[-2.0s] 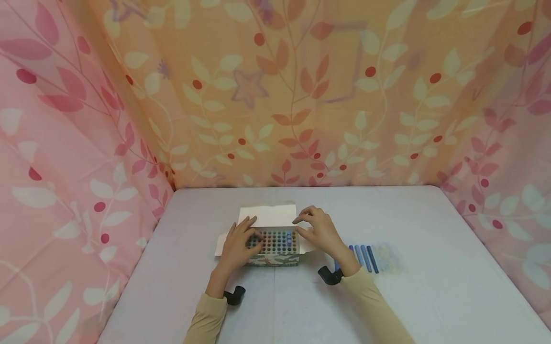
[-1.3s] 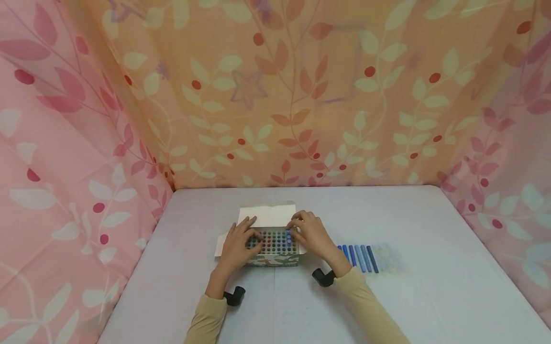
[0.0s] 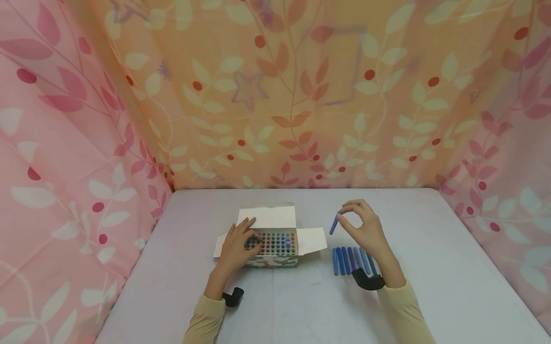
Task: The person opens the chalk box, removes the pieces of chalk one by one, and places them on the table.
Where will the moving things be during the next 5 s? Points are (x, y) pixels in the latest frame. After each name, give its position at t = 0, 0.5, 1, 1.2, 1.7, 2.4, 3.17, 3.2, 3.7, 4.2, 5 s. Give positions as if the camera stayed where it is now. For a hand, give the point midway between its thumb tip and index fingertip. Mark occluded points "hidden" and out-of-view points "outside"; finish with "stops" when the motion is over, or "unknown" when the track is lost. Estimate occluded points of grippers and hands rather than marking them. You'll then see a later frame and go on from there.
blue chalk stick: (334, 225) (361, 237) (376, 249) (381, 256) (379, 260) stops
right hand: (339, 218) (365, 227) (378, 238) (381, 243) (377, 248) (373, 250) (329, 230) (326, 230) (290, 239) stops

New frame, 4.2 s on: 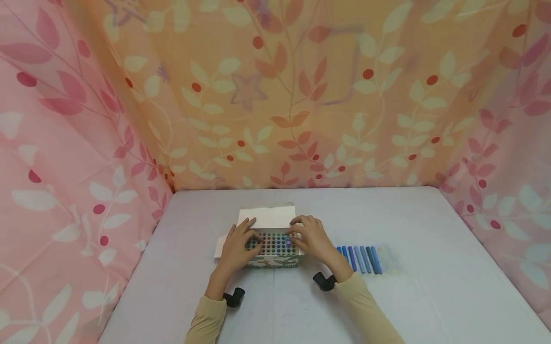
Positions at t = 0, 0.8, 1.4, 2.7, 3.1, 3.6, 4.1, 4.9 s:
light blue chalk stick: (288, 237) (289, 234) (308, 227) (387, 253) (386, 258) (383, 259) (383, 260) hidden
right hand: (287, 240) (287, 236) (312, 224) (389, 243) (386, 247) (379, 248) (378, 249) (365, 229)

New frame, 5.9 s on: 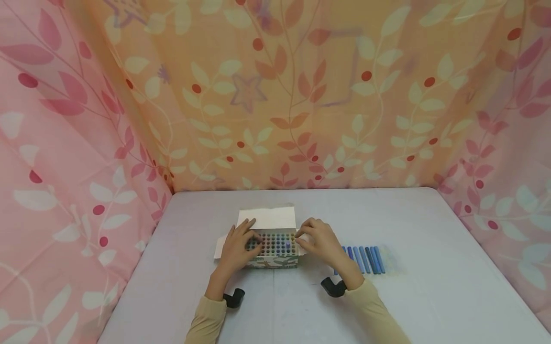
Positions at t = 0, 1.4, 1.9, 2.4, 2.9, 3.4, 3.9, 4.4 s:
purple chalk stick: (288, 244) (290, 243) (292, 238) (303, 234) (327, 230) (360, 237) (382, 248) (389, 258)
right hand: (295, 242) (288, 244) (292, 238) (305, 229) (331, 225) (365, 229) (385, 238) (388, 248)

